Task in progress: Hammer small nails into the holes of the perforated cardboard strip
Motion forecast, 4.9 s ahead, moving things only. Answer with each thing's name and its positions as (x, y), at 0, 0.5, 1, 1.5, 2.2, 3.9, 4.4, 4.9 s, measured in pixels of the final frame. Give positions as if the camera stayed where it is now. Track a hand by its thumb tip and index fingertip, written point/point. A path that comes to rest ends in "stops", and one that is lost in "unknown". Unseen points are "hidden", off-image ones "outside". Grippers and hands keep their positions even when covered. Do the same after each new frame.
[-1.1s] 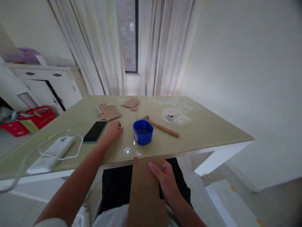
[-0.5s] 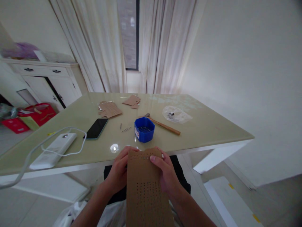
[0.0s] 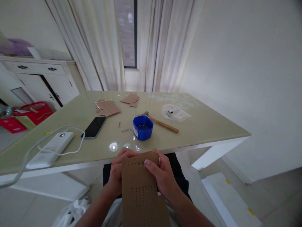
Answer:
left hand: (139, 163)/(140, 166) (126, 131)/(126, 130) (130, 123)/(130, 122) (140, 171)/(148, 164) (124, 121)/(122, 125) unknown
right hand: (146, 160)/(148, 156) (149, 157)/(148, 153) (150, 157)/(150, 153) (146, 161)/(147, 163) (150, 160)/(152, 162) (155, 163)/(154, 167) (153, 163)/(150, 167) (152, 162)/(149, 164)

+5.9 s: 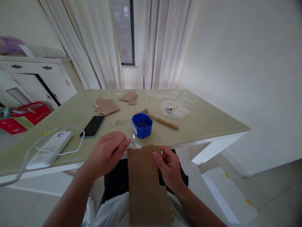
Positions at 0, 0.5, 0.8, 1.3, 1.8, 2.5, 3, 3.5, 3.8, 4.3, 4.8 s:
perforated cardboard strip: (147, 188) (148, 126) (149, 129) (151, 131) (149, 128) (148, 128) (149, 129) (148, 129) (148, 128) (148, 128) (147, 123)
small steel nail: hidden hidden hidden hidden hidden hidden (123, 114) (122, 114) (123, 113) (124, 110) (129, 112)
left hand: (129, 139)/(119, 151) (125, 110)/(119, 116) (122, 116)/(118, 125) (121, 119)/(116, 128) (121, 120)/(117, 127) (123, 117)/(118, 123) (126, 115)/(124, 112) (127, 115)/(123, 111) (128, 112)/(122, 111) (127, 110)/(126, 111) (131, 114)/(135, 111)
right hand: (153, 149)/(151, 151) (143, 110)/(145, 111) (143, 114)/(145, 116) (144, 115)/(146, 116) (145, 112)/(147, 117) (145, 112)/(147, 117) (145, 113)/(146, 118) (144, 112)/(147, 118) (144, 112)/(146, 117) (149, 107)/(147, 114) (147, 109)/(147, 115)

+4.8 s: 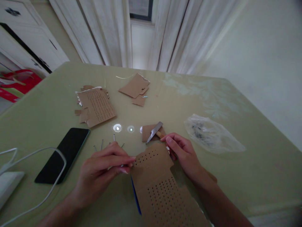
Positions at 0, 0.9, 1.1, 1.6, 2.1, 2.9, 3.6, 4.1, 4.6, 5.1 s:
wooden-handled hammer: (159, 134) (159, 134) (159, 134) (159, 134) (159, 134) (159, 134) (184, 172) (171, 181) (173, 180) (186, 181)
small steel nail: (124, 165) (127, 168) (127, 168) (128, 169) (129, 170) (131, 173) (135, 170) (137, 168) (138, 168) (134, 164)
left hand: (129, 166)/(138, 161) (132, 170)/(142, 163) (133, 169)/(141, 164) (133, 169)/(143, 164) (131, 170)/(143, 164) (134, 167)/(136, 172) (137, 169)/(137, 174) (136, 166)/(137, 172) (136, 166)/(136, 172) (142, 178)/(141, 158)
right hand: (165, 136)/(161, 142) (164, 138)/(160, 143) (162, 141)/(160, 144) (157, 149)/(159, 145) (157, 149)/(159, 145) (167, 136)/(167, 134) (189, 175)/(180, 171) (180, 185)/(171, 184) (178, 185)/(168, 179) (187, 185)/(179, 185)

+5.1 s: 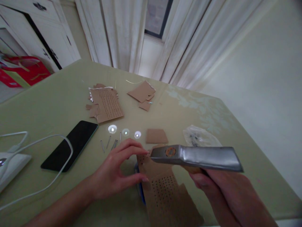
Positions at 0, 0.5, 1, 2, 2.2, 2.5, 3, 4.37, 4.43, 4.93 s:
perforated cardboard strip: (163, 187) (163, 187) (163, 187) (156, 187) (156, 186) (157, 186) (158, 187) (156, 189) stops
wooden-handled hammer: (193, 169) (170, 168) (175, 161) (177, 158) (177, 157) (176, 158) (180, 161) (179, 164) (179, 164) (179, 161)
small steel nail: hidden hidden hidden hidden hidden hidden hidden (132, 132) (135, 135) (130, 141)
left hand: (146, 174)/(148, 155) (146, 174)/(149, 154) (146, 169)/(146, 150) (132, 139)/(130, 145) (124, 136)/(116, 138) (123, 136)/(120, 139) (123, 134)/(118, 134) (132, 133)/(133, 129) (137, 136)/(136, 135) (132, 140)/(133, 143)
right hand: (192, 176)/(184, 176) (172, 174)/(165, 172) (174, 162)/(168, 163) (166, 154)/(164, 149) (165, 156)/(162, 148) (165, 157)/(159, 146) (167, 156)/(160, 146) (163, 163)/(158, 148) (162, 164)/(158, 148) (161, 158)/(161, 152)

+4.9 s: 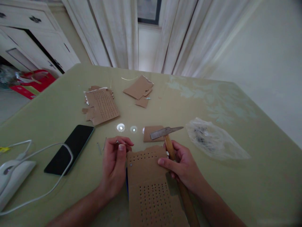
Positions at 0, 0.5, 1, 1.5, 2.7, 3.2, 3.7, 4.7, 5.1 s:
wooden-handled hammer: (176, 163) (175, 161) (175, 160) (175, 161) (175, 162) (187, 158) (164, 162) (162, 164) (157, 166)
small steel nail: (121, 143) (122, 146) (131, 155) (131, 157) (131, 159) (133, 160) (133, 161) hidden hidden
left hand: (123, 142)/(125, 145) (127, 145)/(129, 144) (133, 157)/(136, 158) (132, 158)/(135, 159) (131, 160)/(137, 160) (133, 159)/(138, 160) (134, 160)/(135, 165) (139, 169)/(141, 156) (139, 169)/(141, 155)
right hand: (156, 159)/(159, 151) (158, 156)/(163, 152) (157, 155)/(165, 152) (158, 155)/(165, 151) (157, 155)/(164, 151) (179, 143)/(174, 148) (163, 170)/(167, 172) (158, 175)/(162, 174) (157, 172)/(160, 171)

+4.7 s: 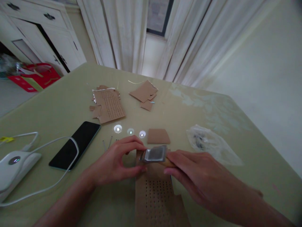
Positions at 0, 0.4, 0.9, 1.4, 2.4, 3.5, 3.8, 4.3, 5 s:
wooden-handled hammer: (170, 163) (164, 165) (187, 155) (188, 157) (184, 160) stops
small steel nail: hidden hidden hidden hidden (115, 156) (131, 140) (136, 150) (136, 154) (141, 155)
left hand: (145, 168)/(148, 155) (144, 168)/(148, 155) (139, 151)/(141, 139) (126, 145)/(124, 150) (115, 149)/(114, 146) (125, 141)/(129, 141) (137, 151)/(137, 151) (142, 159)/(143, 154) (146, 158)/(147, 157)
right hand: (167, 172)/(169, 172) (164, 171)/(166, 170) (177, 150)/(174, 157) (183, 141)/(177, 146) (176, 143)/(171, 149) (177, 143)/(172, 150) stops

